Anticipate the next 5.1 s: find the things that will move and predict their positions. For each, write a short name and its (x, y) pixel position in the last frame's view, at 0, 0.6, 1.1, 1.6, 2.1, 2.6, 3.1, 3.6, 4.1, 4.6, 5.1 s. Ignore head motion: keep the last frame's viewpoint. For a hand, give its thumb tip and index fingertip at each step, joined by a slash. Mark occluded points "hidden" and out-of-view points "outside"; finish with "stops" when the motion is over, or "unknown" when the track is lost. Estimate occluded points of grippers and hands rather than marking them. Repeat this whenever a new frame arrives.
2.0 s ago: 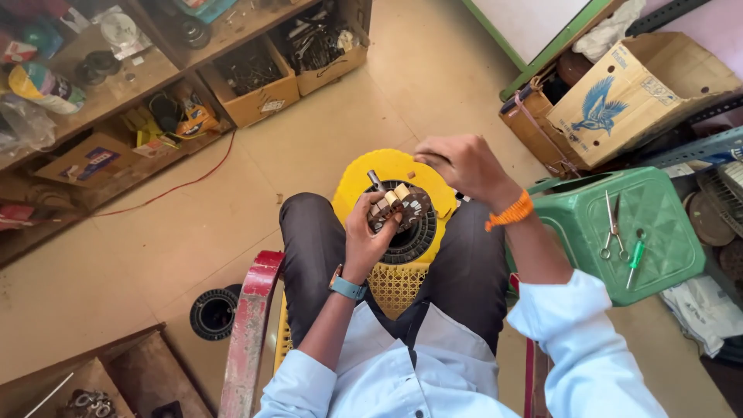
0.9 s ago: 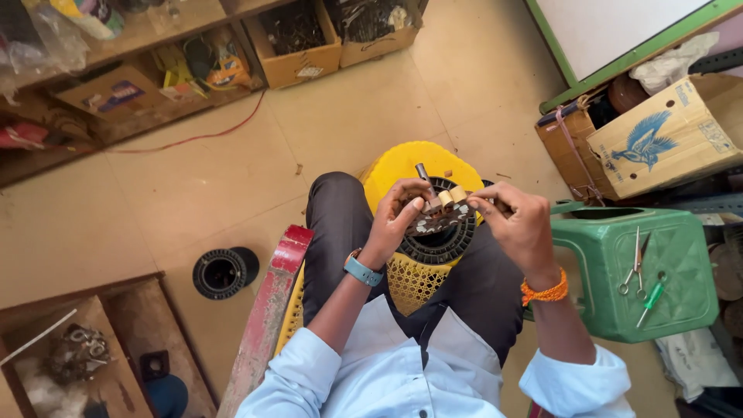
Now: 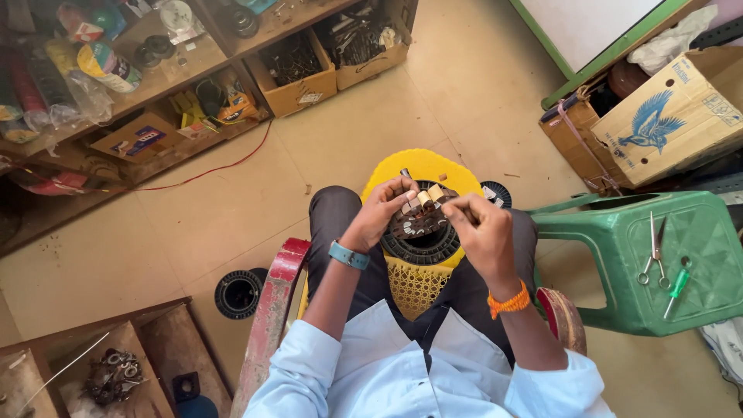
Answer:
round dark motor stator with metal shaft and cream slot insulation: (420, 211) (430, 203) (420, 205) (420, 198) (432, 197) (428, 199) (423, 198) (428, 200) (420, 198) (429, 199) (426, 201)
left hand: (415, 192)/(418, 193) (409, 177)/(417, 178) (427, 213)/(417, 188) (426, 205)/(413, 185) (433, 207)/(421, 188) (412, 184)/(413, 168) (410, 184)/(415, 183) (437, 212)/(426, 183) (425, 205)/(412, 189) (426, 206)/(413, 187) (406, 178)/(390, 159)
right hand: (447, 207)/(451, 210) (443, 222)/(445, 226) (436, 256)/(439, 259) (471, 165)/(471, 163) (411, 131)/(412, 131) (404, 142)/(407, 139) (445, 195)/(448, 191) (443, 249)/(444, 246) (445, 173)/(444, 167) (415, 168)/(417, 162) (405, 159)/(405, 149)

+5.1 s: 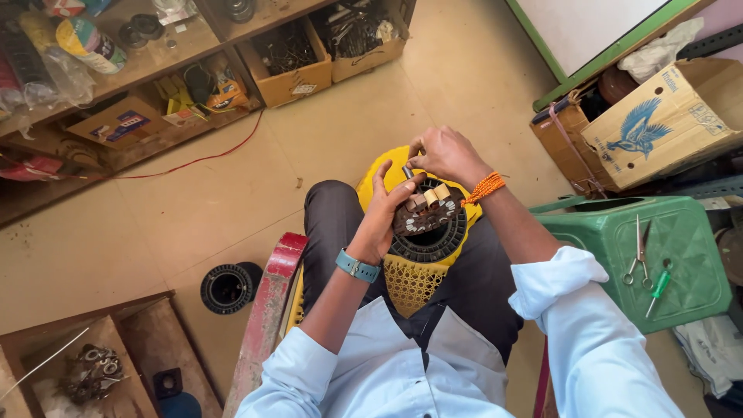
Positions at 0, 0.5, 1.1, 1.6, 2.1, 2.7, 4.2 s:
left hand: (409, 184)/(392, 163) (414, 190)/(409, 163) (422, 203)/(421, 183) (431, 211)/(419, 191) (436, 219)/(426, 186) (433, 219)/(414, 167) (430, 215)/(421, 178)
right hand: (408, 164)/(408, 154) (418, 167)/(422, 163) (440, 244)/(441, 245) (474, 172)/(476, 165) (442, 166)/(439, 159) (466, 287)/(461, 286) (459, 278)/(463, 260)

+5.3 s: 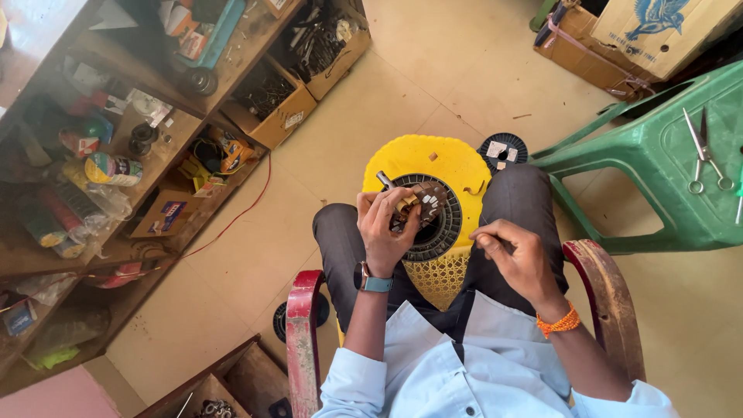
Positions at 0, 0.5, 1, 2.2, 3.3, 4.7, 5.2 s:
left hand: (417, 206)/(408, 190) (413, 207)/(408, 192) (401, 200)/(401, 195) (407, 204)/(398, 196) (422, 210)/(383, 182) (425, 203)/(370, 159) (399, 182)/(408, 167)
right hand: (479, 238)/(476, 238) (475, 240)/(474, 239) (467, 257)/(467, 251) (452, 269)/(453, 261) (428, 165)/(428, 158) (382, 171)/(387, 162) (397, 173)/(406, 164)

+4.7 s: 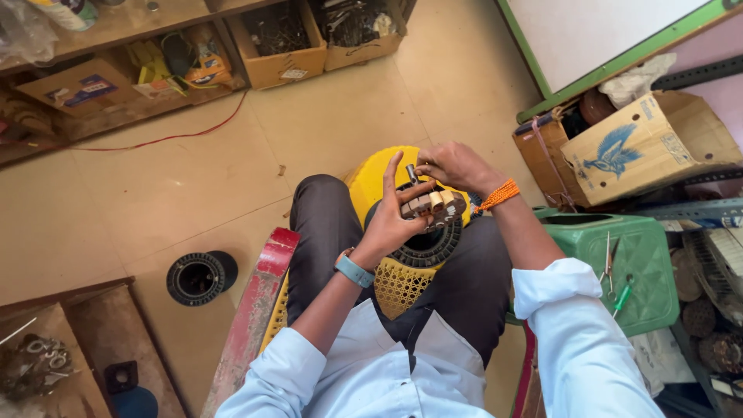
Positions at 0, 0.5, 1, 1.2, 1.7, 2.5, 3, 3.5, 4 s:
left hand: (430, 217)/(397, 153) (414, 187)/(424, 178) (424, 203)/(423, 179) (434, 225)/(420, 170) (427, 214)/(414, 174) (420, 197)/(422, 193) (420, 191)/(419, 186) (427, 192)/(429, 187) (435, 219)/(428, 199)
right hand: (405, 169)/(411, 164) (433, 178)/(443, 174) (426, 243)/(432, 241) (441, 251)/(443, 248) (463, 175)/(466, 171) (415, 164)/(419, 156) (439, 188)/(448, 181) (432, 247)/(432, 244) (466, 240)/(465, 239)

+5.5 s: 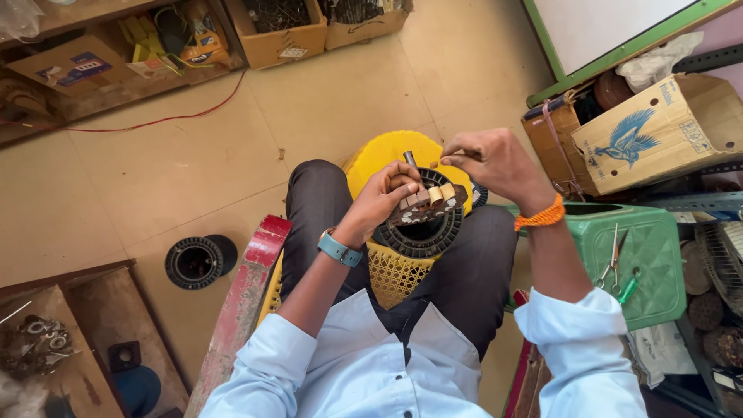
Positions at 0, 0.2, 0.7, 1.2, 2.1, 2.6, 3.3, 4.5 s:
left hand: (418, 184)/(419, 177) (420, 195)/(423, 189) (422, 184)/(427, 189) (419, 184)/(423, 188) (435, 216)/(426, 196) (436, 211)/(421, 193) (420, 176)/(420, 169) (428, 206)/(417, 185)
right hand: (444, 159)/(445, 153) (459, 165)/(460, 158) (449, 246)/(448, 241) (437, 253)/(436, 248) (475, 207)/(473, 201) (423, 160)/(420, 154) (436, 174)/(438, 168) (507, 209)/(505, 201)

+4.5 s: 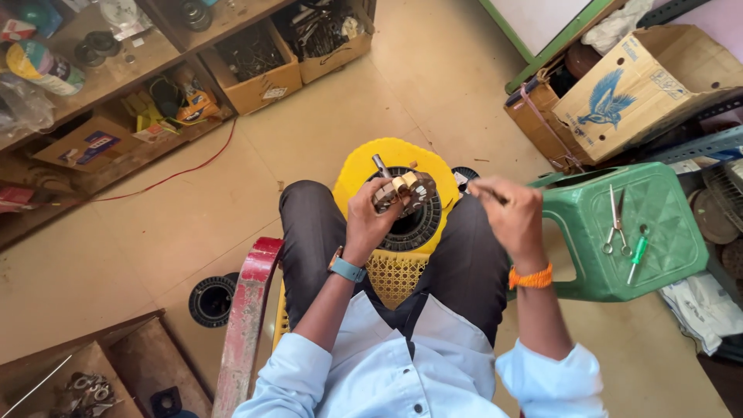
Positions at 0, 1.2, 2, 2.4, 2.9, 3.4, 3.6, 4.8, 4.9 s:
left hand: (407, 200)/(394, 183) (388, 179)/(389, 167) (416, 210)/(402, 174) (408, 197)/(392, 181) (400, 193)/(387, 171) (390, 177)/(394, 172) (388, 174)/(392, 169) (407, 195)/(386, 168) (408, 196)/(390, 172)
right hand: (477, 186)/(475, 180) (389, 144)/(396, 141) (430, 234)/(434, 236) (450, 160)/(450, 159) (391, 149)/(393, 144) (412, 168)/(419, 164) (415, 193)/(420, 188) (411, 152)/(410, 143) (407, 147)/(408, 140)

